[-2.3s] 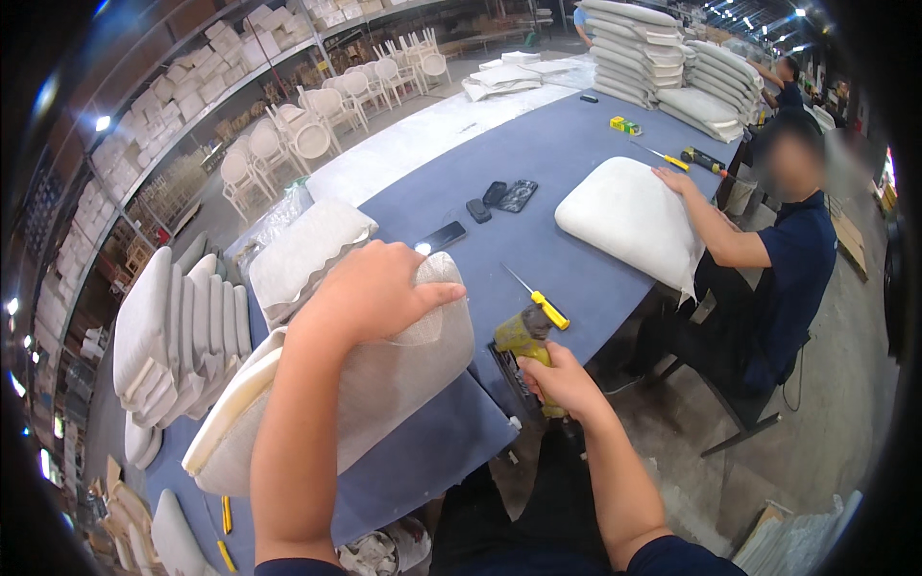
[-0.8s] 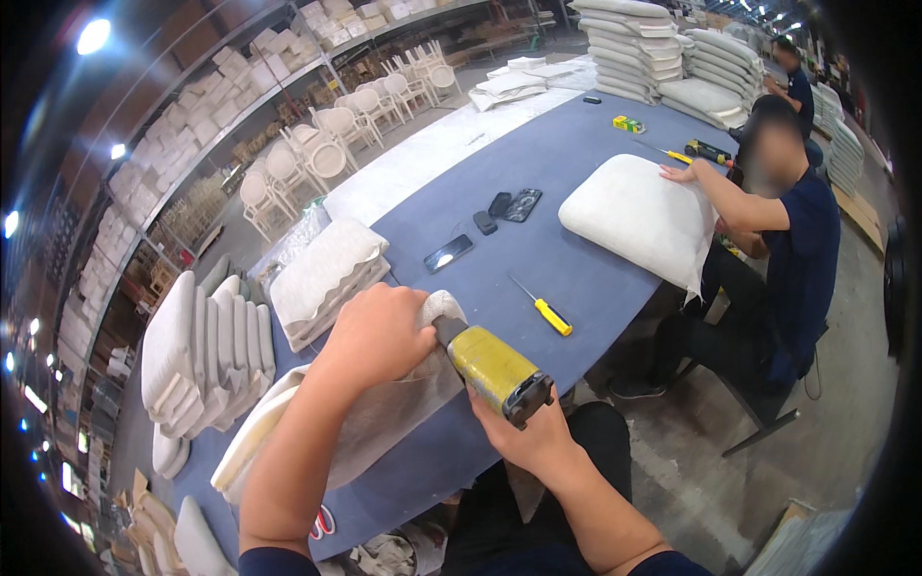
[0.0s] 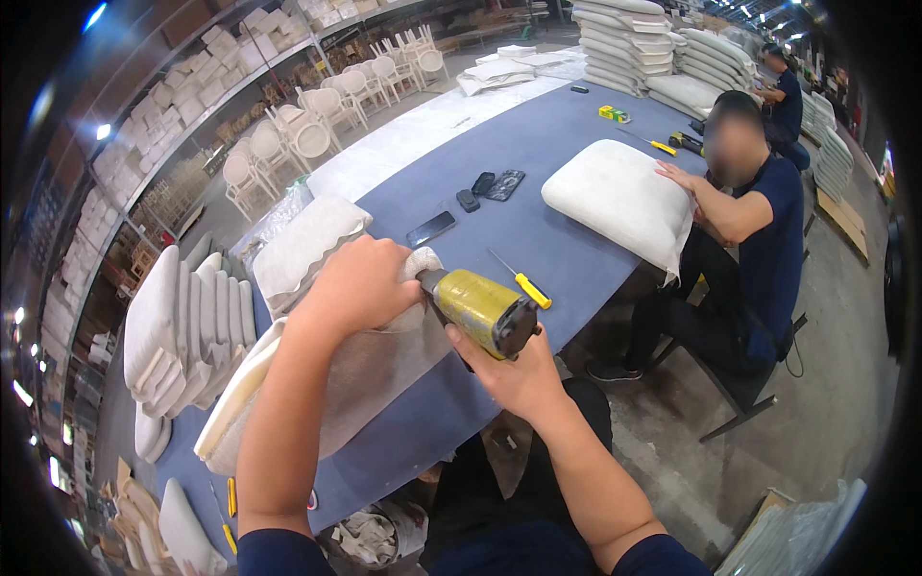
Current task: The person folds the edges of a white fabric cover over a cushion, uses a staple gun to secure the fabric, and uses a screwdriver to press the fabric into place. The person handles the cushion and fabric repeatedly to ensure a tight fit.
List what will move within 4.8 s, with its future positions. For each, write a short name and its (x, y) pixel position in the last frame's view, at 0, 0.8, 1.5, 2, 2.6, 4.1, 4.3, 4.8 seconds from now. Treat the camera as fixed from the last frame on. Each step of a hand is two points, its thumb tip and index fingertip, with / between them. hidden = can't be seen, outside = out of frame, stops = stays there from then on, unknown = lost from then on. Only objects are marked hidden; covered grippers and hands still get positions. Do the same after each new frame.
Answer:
white fabric-covered cushion: (346, 374) (386, 291) (362, 315) (337, 344) (347, 335) (289, 374) (302, 357) (267, 383)
yellow pneumatic staple gun: (481, 314) (568, 250) (477, 292) (473, 315) stops
yellow-handled screwdriver: (521, 281) (521, 281) (521, 281) (527, 284) (533, 242) (543, 292) (542, 298) (532, 290)
left hand: (406, 287)/(396, 276) (384, 293)/(342, 259) (306, 317)/(291, 289) (255, 337)/(239, 308) (411, 323)/(379, 301) (434, 324)/(392, 317) (413, 307)/(376, 308) (146, 349)/(154, 339)
right hand: (455, 336)/(459, 320) (574, 281)/(590, 250) (476, 330)/(469, 310) (539, 300)/(546, 288) (511, 263)/(522, 231) (538, 304)/(550, 280) (535, 315)/(547, 292) (524, 311)/(535, 287)

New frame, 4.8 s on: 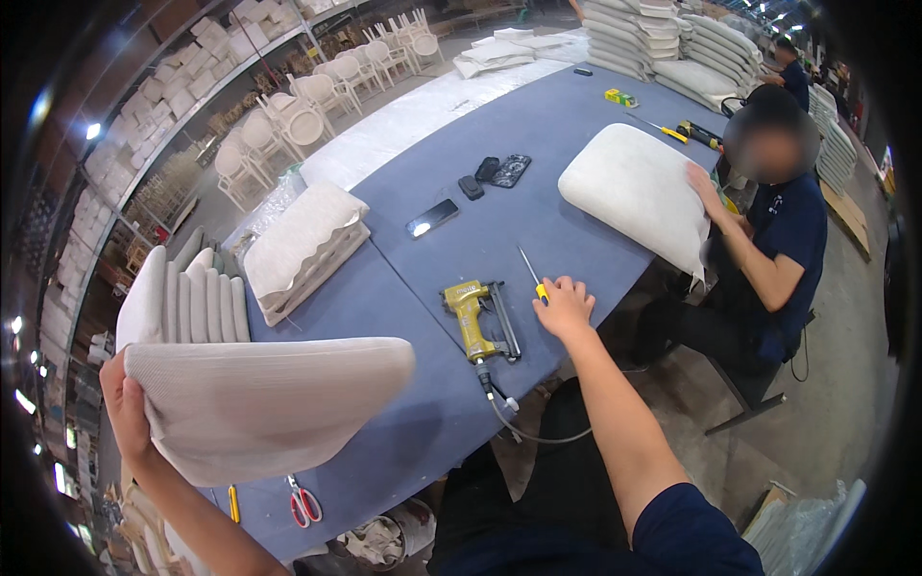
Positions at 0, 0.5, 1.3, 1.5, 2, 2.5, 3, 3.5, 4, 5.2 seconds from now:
white fabric-covered cushion: (259, 403) (229, 406) (268, 414) (346, 377) (290, 376) (290, 409) (276, 431) (266, 435) (275, 423) (270, 411)
left hand: (127, 378)/(136, 362) (109, 390)/(130, 380) (288, 350)/(272, 334) (209, 506)/(196, 481) (256, 485)/(226, 452) (282, 476)/(257, 454) (220, 491)/(218, 465) (213, 504)/(193, 482) (242, 503)/(230, 492) (233, 500)/(221, 487)
right hand: (530, 308)/(540, 283) (484, 346)/(473, 318) (399, 354)/(404, 276) (478, 343)/(484, 299) (417, 210)/(433, 172) (184, 429)/(146, 401) (189, 480)/(165, 445) (212, 469)/(199, 482) (208, 473)/(187, 480) (203, 483)/(198, 475)

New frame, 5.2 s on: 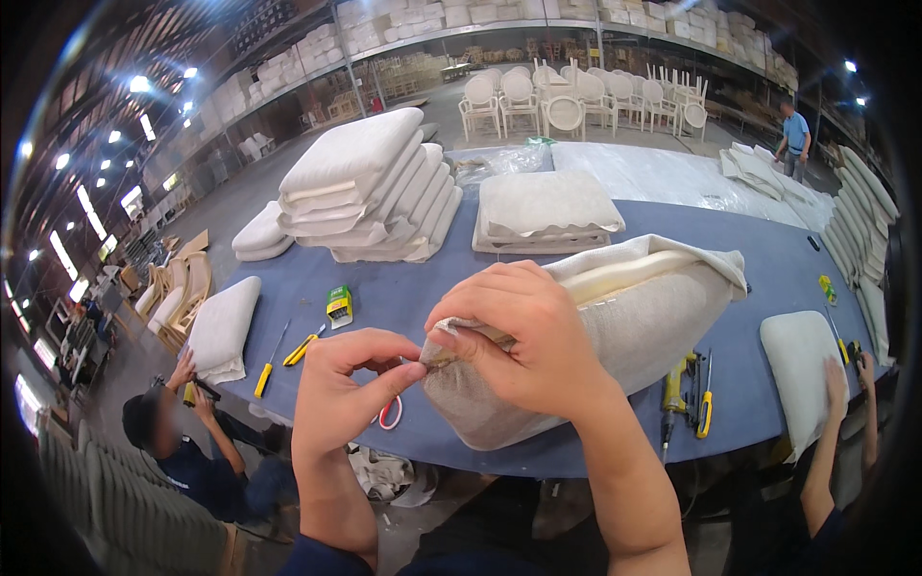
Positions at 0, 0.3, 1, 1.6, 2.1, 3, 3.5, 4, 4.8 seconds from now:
white fabric-covered cushion: (588, 334) (593, 335) (594, 334) (564, 338) (507, 381) (491, 394) (498, 389) (525, 371) (549, 355)
left hand: (420, 370)/(418, 349) (425, 363)/(424, 351) (405, 343)/(457, 328) (414, 379)/(446, 357) (450, 424)/(460, 404) (456, 440)/(459, 423) (457, 445)/(456, 419) (449, 421)/(439, 410) (444, 391)/(490, 370)
right hand: (447, 338)/(445, 327) (455, 340)/(454, 333) (489, 349)/(487, 345) (470, 352)/(468, 347) (485, 404)/(494, 400) (471, 402)/(489, 412) (474, 385)/(476, 386) (438, 417)/(466, 384) (462, 452)/(492, 424)

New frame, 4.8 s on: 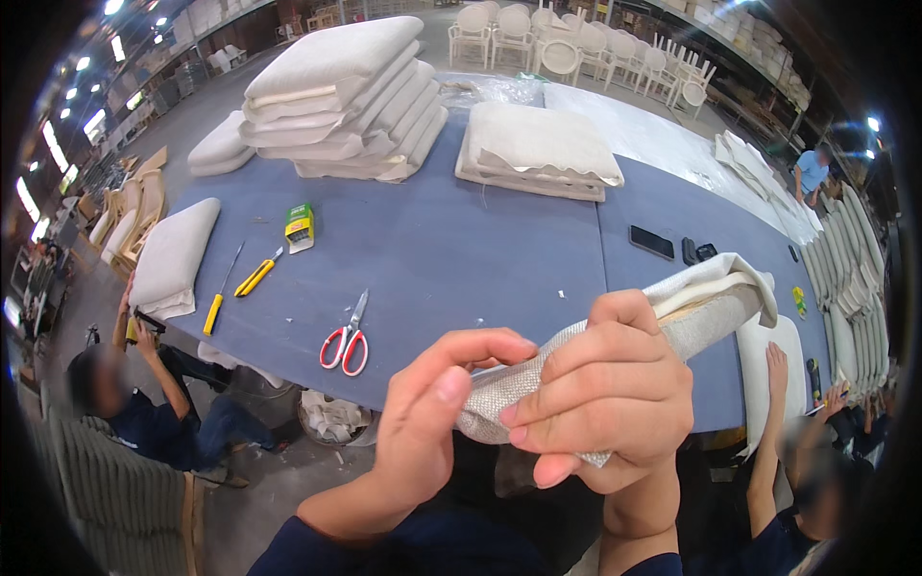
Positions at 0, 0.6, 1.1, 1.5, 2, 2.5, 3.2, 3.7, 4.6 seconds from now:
white fabric-covered cushion: (612, 346) (619, 345) (612, 355) (598, 333) (612, 331) (634, 340) (605, 382) (602, 399) (581, 354)
left hand: (460, 378)/(512, 345) (512, 384)/(529, 327) (515, 377)/(518, 321) (485, 369)/(479, 303) (484, 375)/(489, 319) (475, 396)/(479, 339) (489, 430)/(487, 371) (520, 470)/(524, 418) (493, 402)/(499, 330)
right hand: (504, 477)/(535, 433) (513, 460)/(539, 439) (644, 412)/(576, 423) (690, 350)/(689, 296) (767, 406)/(774, 365) (870, 287)/(823, 334) (735, 412)/(668, 398) (512, 526)/(502, 497) (486, 443)/(524, 347)

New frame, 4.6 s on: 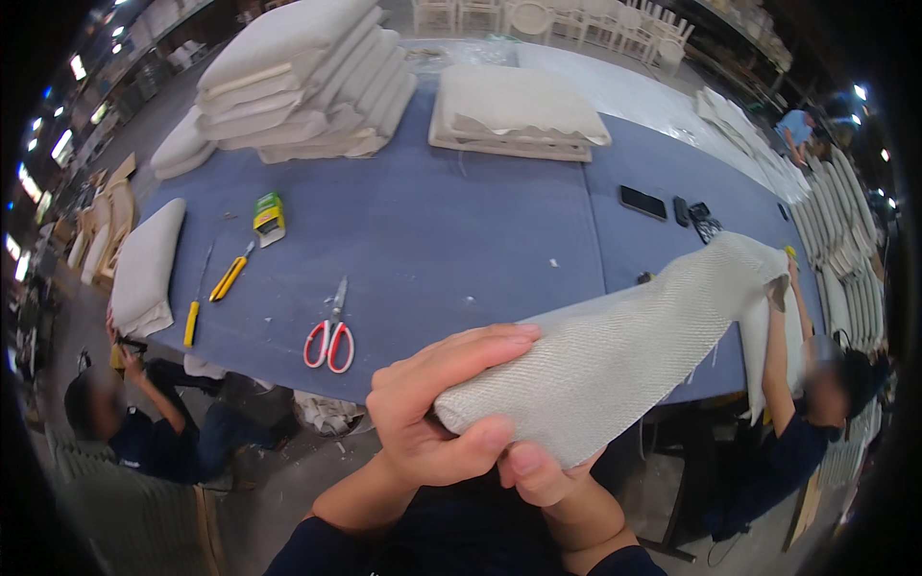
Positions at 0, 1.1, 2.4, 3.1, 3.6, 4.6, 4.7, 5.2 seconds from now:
white fabric-covered cushion: (605, 357) (635, 303) (652, 294) (631, 389) (634, 407) (586, 264) (583, 258) (671, 321)
left hand: (509, 426)/(509, 336) (487, 349)/(490, 285) (467, 368)/(460, 280) (549, 468)/(539, 377) (580, 499)/(574, 413) (342, 357)/(376, 319) (344, 365)/(370, 326) (551, 430)/(532, 344)
right hand: (501, 460)/(536, 348) (465, 450)/(464, 465) (489, 402)/(490, 388) (533, 503)/(487, 454) (588, 507)/(533, 457) (440, 402)/(442, 435) (451, 404)/(462, 448) (597, 410)/(580, 442)

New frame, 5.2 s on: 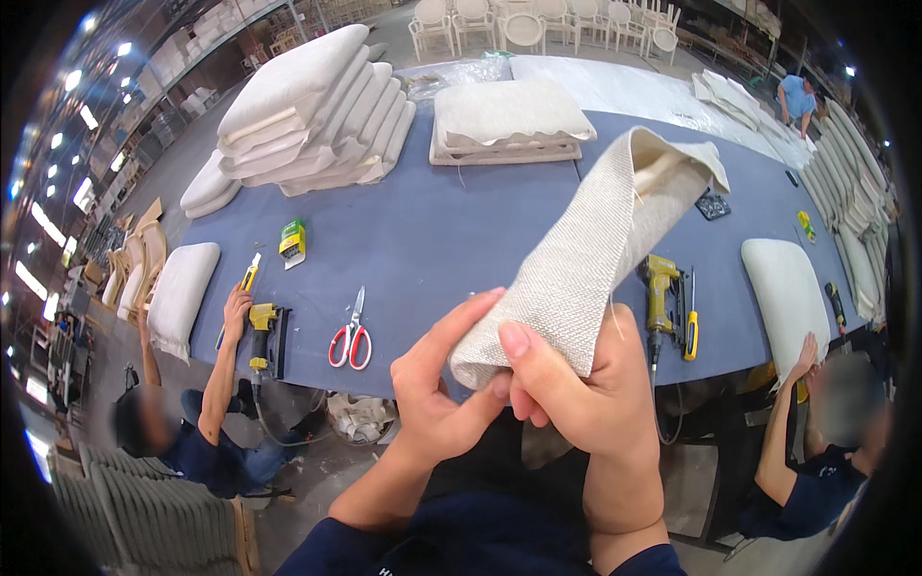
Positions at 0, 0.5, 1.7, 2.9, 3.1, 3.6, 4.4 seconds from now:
white fabric-covered cushion: (591, 259) (585, 270) (580, 285) (558, 242) (555, 234) (591, 296) (548, 206)
left hand: (500, 373)/(481, 302) (470, 377)/(483, 327) (494, 417)/(491, 362) (480, 316)/(479, 256) (474, 319)/(466, 260) (531, 391)/(516, 317) (455, 287)/(448, 236)
right hand: (506, 331)/(505, 369) (526, 322)/(515, 351) (531, 341)/(518, 387) (511, 358)/(504, 285) (491, 381)/(497, 387) (544, 392)/(520, 391) (467, 316)/(458, 285)

